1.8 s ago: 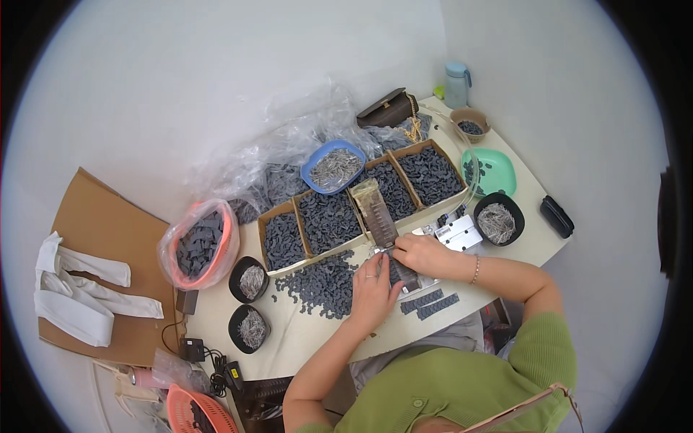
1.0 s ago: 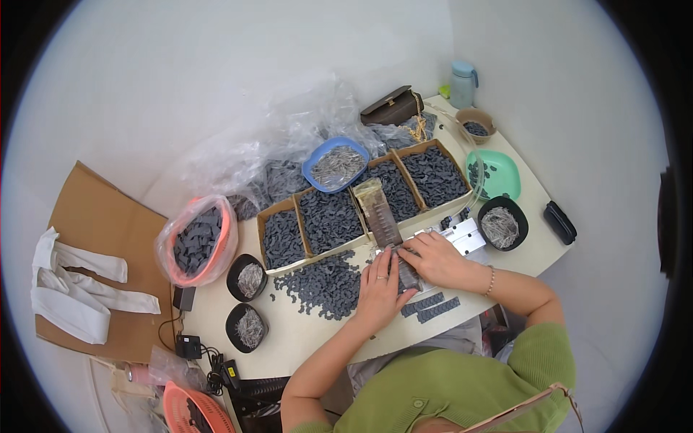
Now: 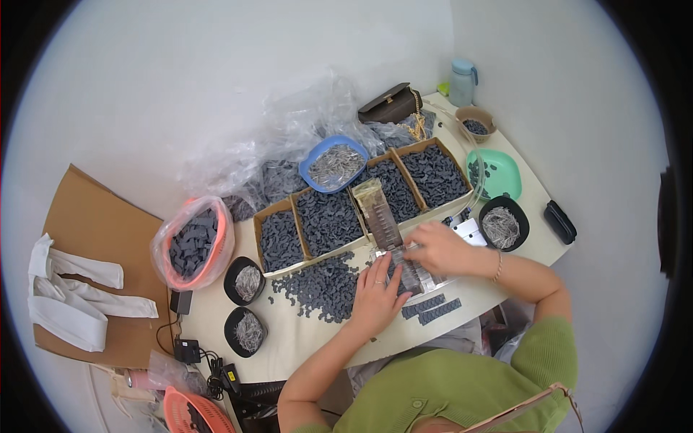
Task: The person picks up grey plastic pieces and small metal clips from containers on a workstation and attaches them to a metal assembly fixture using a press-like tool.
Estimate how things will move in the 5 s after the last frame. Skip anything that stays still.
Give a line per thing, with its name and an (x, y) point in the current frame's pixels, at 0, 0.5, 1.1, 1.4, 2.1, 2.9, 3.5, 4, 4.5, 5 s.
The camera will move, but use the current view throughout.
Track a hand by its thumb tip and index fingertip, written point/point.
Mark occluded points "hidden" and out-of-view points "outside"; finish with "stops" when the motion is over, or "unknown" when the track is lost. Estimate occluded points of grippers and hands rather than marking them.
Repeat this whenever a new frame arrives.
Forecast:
hinged metal press lid with taped end: (377, 213) (377, 213) (377, 213) (377, 213) (393, 240) (399, 268) (377, 214) stops
left hand: (407, 294)/(399, 265) (412, 296)/(389, 261) (403, 302)/(380, 267) (412, 303)/(392, 267) (393, 295)/(378, 269) (389, 306)/(387, 287) (395, 287)/(393, 283) (216, 231)/(207, 226) (285, 240)/(284, 237) (278, 231)/(276, 228)
right hand: (419, 261)/(406, 254) (350, 169)/(347, 165) (399, 247)/(399, 246) (405, 268)/(402, 262) (397, 255)/(388, 239) (419, 286)/(407, 282) (435, 168)/(431, 165) (432, 172)/(429, 167) (421, 242)/(411, 238) (409, 259)/(398, 251)

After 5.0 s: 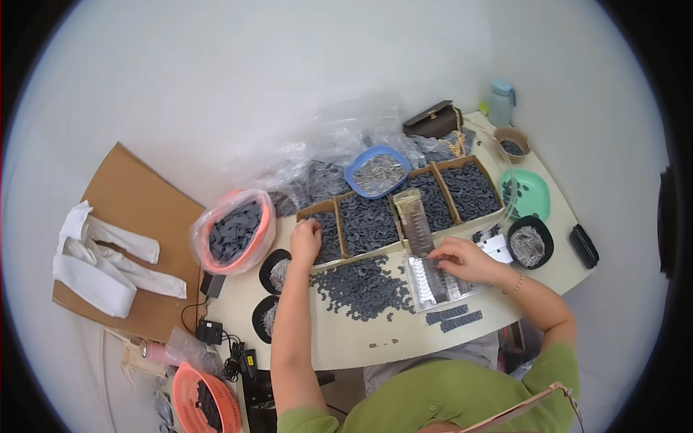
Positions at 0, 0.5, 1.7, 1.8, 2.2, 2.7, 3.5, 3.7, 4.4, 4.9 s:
left hand: (318, 230)/(317, 227) (332, 233)/(328, 233) (378, 222)/(378, 217) (380, 221)/(379, 219) (413, 284)/(419, 278) (407, 301)/(410, 290) (425, 285)/(425, 279) (422, 296)/(421, 288) (393, 269)/(394, 266) (415, 284)/(420, 276)
right hand: (440, 267)/(431, 259) (442, 273)/(432, 266) (437, 311)/(427, 301) (443, 284)/(434, 277) (436, 225)/(438, 223) (434, 263)/(429, 258) (426, 268)/(423, 261) (406, 267)/(403, 262) (434, 292)/(424, 283) (438, 282)/(428, 272)

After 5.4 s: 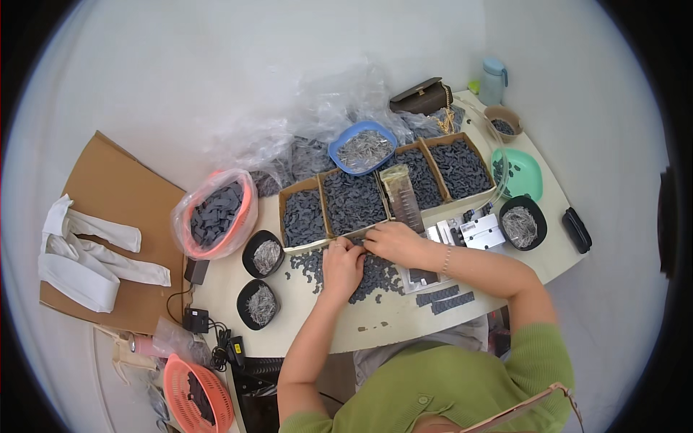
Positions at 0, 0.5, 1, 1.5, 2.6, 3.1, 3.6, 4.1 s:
left hand: (361, 258)/(361, 251) (378, 259)/(382, 250) (400, 243)/(398, 241) (403, 260)/(402, 247) (258, 302)/(255, 301) (392, 283)/(400, 273) (415, 285)/(425, 271) (412, 289)/(423, 276)
right hand: (376, 250)/(376, 247) (411, 256)/(416, 249) (414, 270)/(406, 252) (506, 174)/(508, 168) (439, 243)/(431, 233) (515, 227)/(517, 222) (516, 221)/(517, 217) (434, 277)/(431, 270)

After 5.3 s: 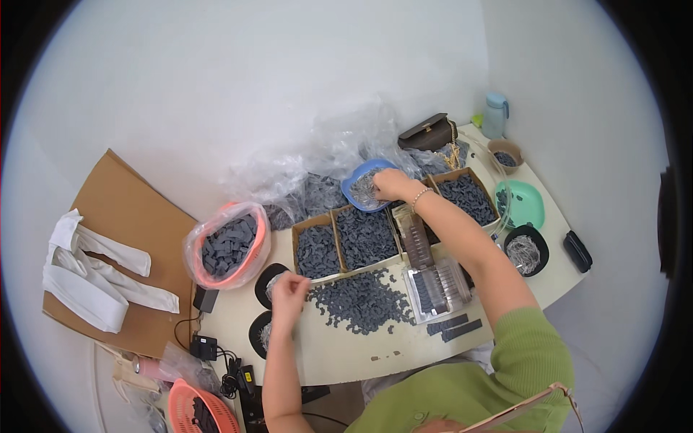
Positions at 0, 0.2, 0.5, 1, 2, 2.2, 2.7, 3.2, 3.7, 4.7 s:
left hand: (309, 281)/(304, 284) (380, 291)/(377, 292) (429, 298)/(426, 295) (426, 308)/(421, 289) (424, 299)/(420, 280) (429, 300)/(424, 276) (425, 299)/(423, 279) (423, 295)/(422, 274) (419, 300)/(422, 272) (438, 319)/(428, 292)
right hand: (380, 195)/(382, 190) (386, 193)/(388, 187) (401, 190)/(404, 187) (429, 279)/(430, 273) (443, 291)/(434, 276) (446, 292)/(437, 278) (434, 287)/(435, 277) (439, 294)/(435, 277) (445, 300)/(434, 283) (432, 282)/(428, 279)

